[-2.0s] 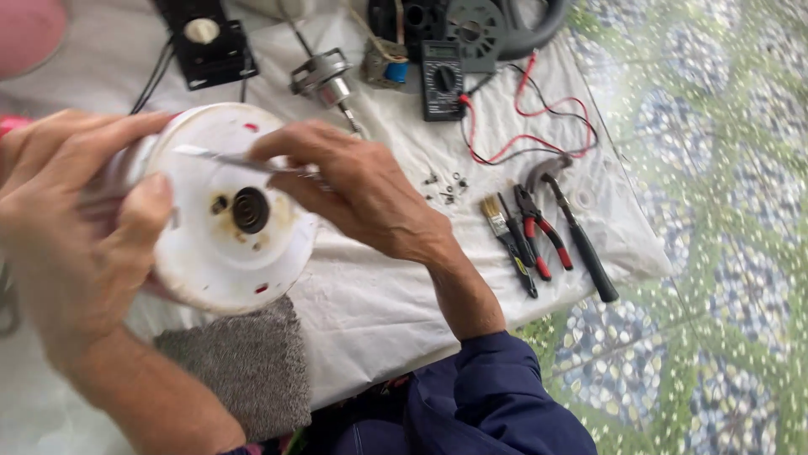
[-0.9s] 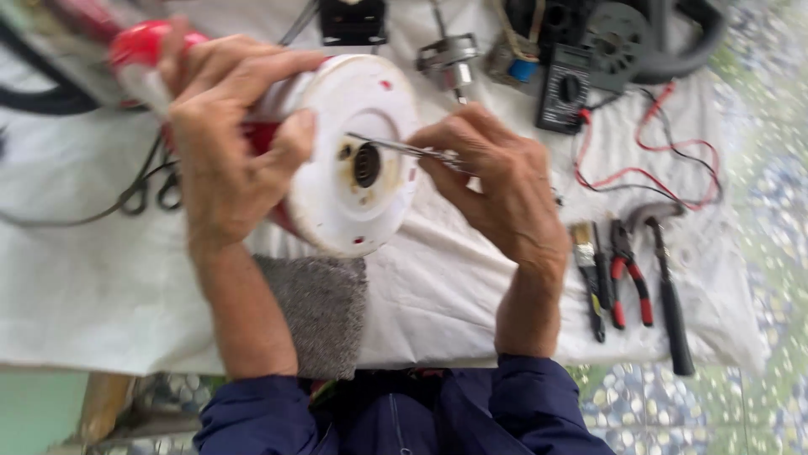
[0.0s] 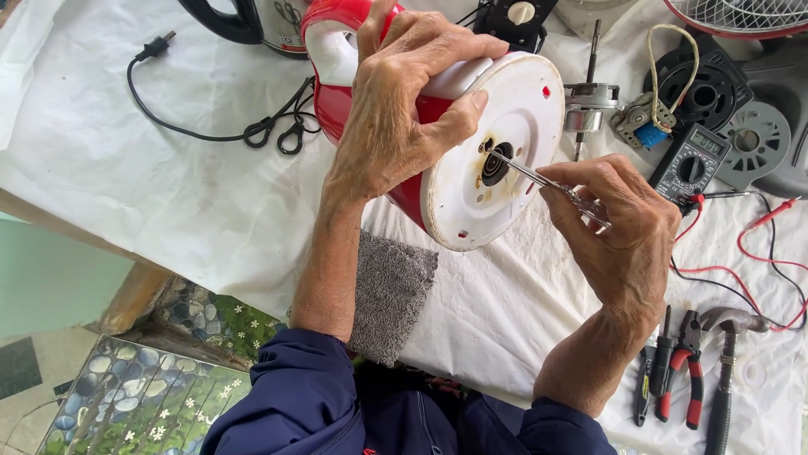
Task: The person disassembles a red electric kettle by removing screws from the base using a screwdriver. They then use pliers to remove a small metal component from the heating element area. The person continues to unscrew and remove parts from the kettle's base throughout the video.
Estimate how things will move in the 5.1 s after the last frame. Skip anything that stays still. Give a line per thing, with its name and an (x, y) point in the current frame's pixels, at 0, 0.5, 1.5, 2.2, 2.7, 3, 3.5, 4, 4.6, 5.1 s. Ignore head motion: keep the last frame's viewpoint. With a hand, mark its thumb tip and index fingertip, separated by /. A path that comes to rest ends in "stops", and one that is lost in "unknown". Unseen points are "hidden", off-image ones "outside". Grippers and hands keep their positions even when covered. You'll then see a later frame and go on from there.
clear-handled screwdriver: (550, 186) (546, 183) (527, 173) (533, 180) (539, 188) (543, 192) (543, 184) (543, 186) (533, 178) (528, 181)
left hand: (485, 103)/(501, 60) (484, 101)/(504, 58) (475, 88)/(493, 43) (477, 99)/(498, 58) (490, 104)/(509, 66) (495, 108)/(516, 68) (499, 114)/(518, 73) (500, 113)/(520, 71) (503, 117)/(523, 73) (508, 124)/(526, 78)
right hand: (540, 193)/(547, 173) (538, 195)/(541, 173) (522, 186)/(524, 170) (526, 192)/(532, 176) (535, 198)/(536, 178) (542, 199)/(540, 184) (546, 192)/(547, 182) (540, 190)/(548, 183) (523, 186)/(519, 163) (526, 186)/(520, 168)

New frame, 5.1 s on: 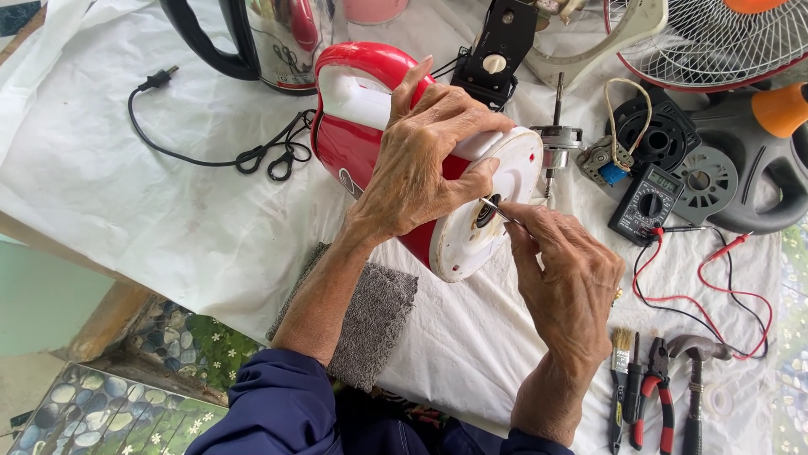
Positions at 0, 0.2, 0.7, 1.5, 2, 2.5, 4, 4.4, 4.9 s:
red and white electric kettle: (422, 162) (423, 162) (423, 162) (426, 166) (428, 167) (429, 168) (425, 172) (416, 181) (403, 173)
clear-handled screwdriver: (511, 219) (510, 213) (519, 221) (511, 225) (510, 226) (508, 227) (583, 211) (603, 204) (581, 213)
left hand: (494, 170)/(510, 132) (492, 168)/(508, 132) (491, 167)/(506, 136) (488, 167)/(505, 135) (493, 167)/(508, 136) (495, 170)/(509, 140) (487, 180)/(493, 155) (507, 195)/(507, 172) (495, 181)/(496, 153)
right hand: (510, 223)/(505, 207) (508, 219)/(504, 206) (504, 225)/(504, 207) (500, 230)/(502, 210) (499, 232)/(500, 211) (501, 232)/(501, 217) (574, 215)/(571, 185) (597, 217)/(600, 183) (573, 224)/(578, 195)

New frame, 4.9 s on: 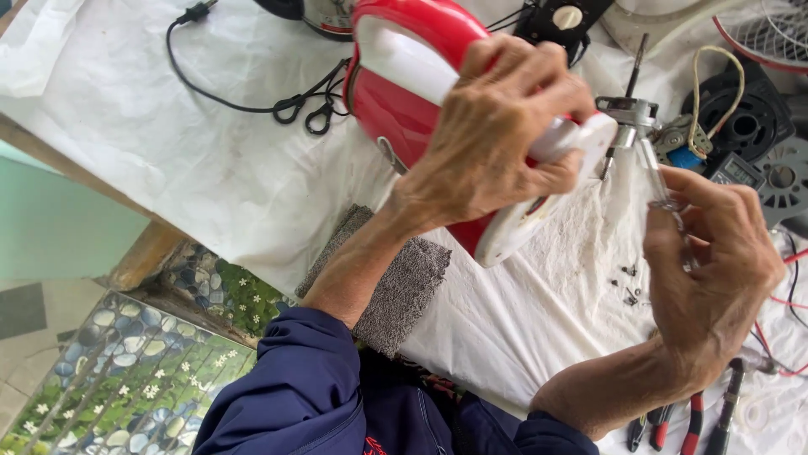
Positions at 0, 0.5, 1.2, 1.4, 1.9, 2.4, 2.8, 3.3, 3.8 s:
red and white electric kettle: (467, 131) (476, 112) (477, 113) (474, 111) (471, 110) (469, 114) (474, 115) stops
clear-handled screwdriver: (665, 200) (603, 208) (591, 210) (588, 207) (586, 208) (583, 213) (587, 215) (587, 219) (588, 223)
left hand: (575, 152)/(585, 117) (545, 98)/(547, 79) (544, 96)/(547, 74) (544, 96)/(549, 72) (542, 97)/(546, 70) (544, 104)/(545, 82) (558, 110)/(556, 88) (560, 121)/(560, 99) (565, 123)/(564, 102)
right hand: (651, 212)/(666, 179) (586, 223)/(608, 190) (579, 229)/(597, 200) (578, 225)/(595, 195) (578, 225)/(592, 195) (578, 226)/(594, 197) (584, 226)/(603, 198) (584, 231)/(599, 208) (574, 234)/(594, 222)

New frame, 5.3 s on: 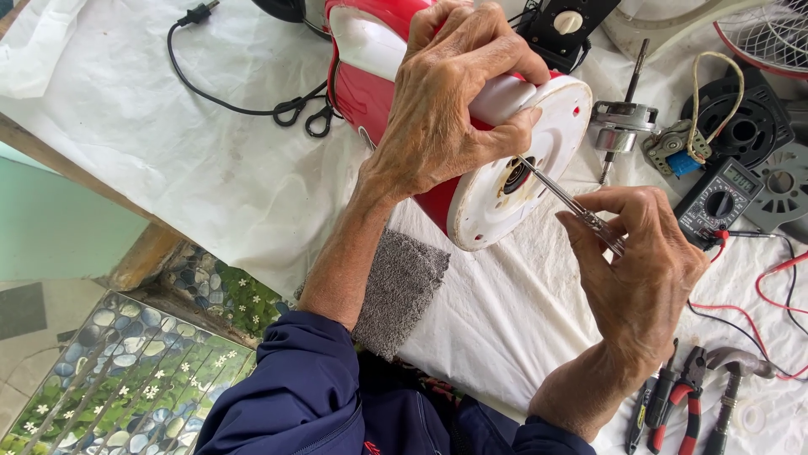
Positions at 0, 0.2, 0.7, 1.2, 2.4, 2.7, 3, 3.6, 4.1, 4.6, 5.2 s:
clear-handled screwdriver: (576, 207) (601, 200) (570, 209) (566, 208) (566, 209) (564, 209) (564, 213) (587, 222) (584, 219) (584, 220) (608, 215)
right hand: (556, 219)/(584, 207) (574, 209)/(614, 198) (563, 219)/(573, 200) (558, 215)/(565, 197) (559, 213)/(565, 196) (557, 213)/(564, 196) (559, 219)/(584, 213) (579, 241)/(590, 218) (579, 241)/(590, 221) (576, 239)/(588, 220) (602, 235)/(619, 208)

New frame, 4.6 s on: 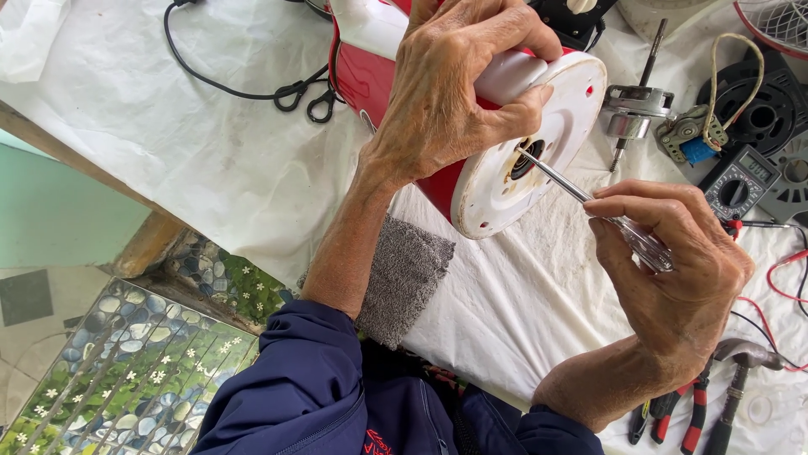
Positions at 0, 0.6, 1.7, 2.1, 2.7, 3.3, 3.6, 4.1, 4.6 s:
clear-handled screwdriver: (596, 207) (621, 202) (596, 203) (596, 203) (602, 202) stops
right hand: (586, 228)/(600, 207) (614, 224)/(632, 195) (586, 226)/(612, 191) (588, 218)/(613, 194) (594, 224)/(627, 197) (592, 226)/(632, 201) (602, 210)/(638, 197) (593, 220)/(640, 193) (588, 225)/(632, 201)

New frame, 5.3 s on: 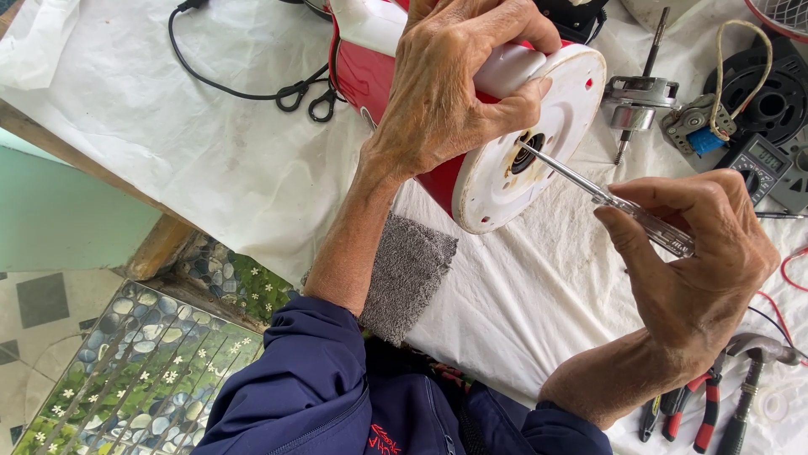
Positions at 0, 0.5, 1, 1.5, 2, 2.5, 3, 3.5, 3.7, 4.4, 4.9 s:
red and white electric kettle: (462, 95) (463, 95) (463, 95) (463, 97) (462, 98) (460, 96) (457, 91) (456, 89) (457, 89) (460, 91) (441, 97)
clear-handled screwdriver: (606, 197) (602, 203) (604, 198) (595, 192) (588, 191) (593, 192) (595, 192) (587, 192) (592, 189) (587, 199) (588, 192)
right hand: (590, 215)/(631, 192) (579, 224)/(617, 197) (587, 209)/(622, 185) (571, 204)/(604, 181) (576, 206)/(593, 185) (574, 207)/(601, 188) (578, 209)/(608, 188) (577, 207)/(597, 186) (580, 204)/(599, 183) (572, 209)/(594, 187) (584, 210)/(597, 187)

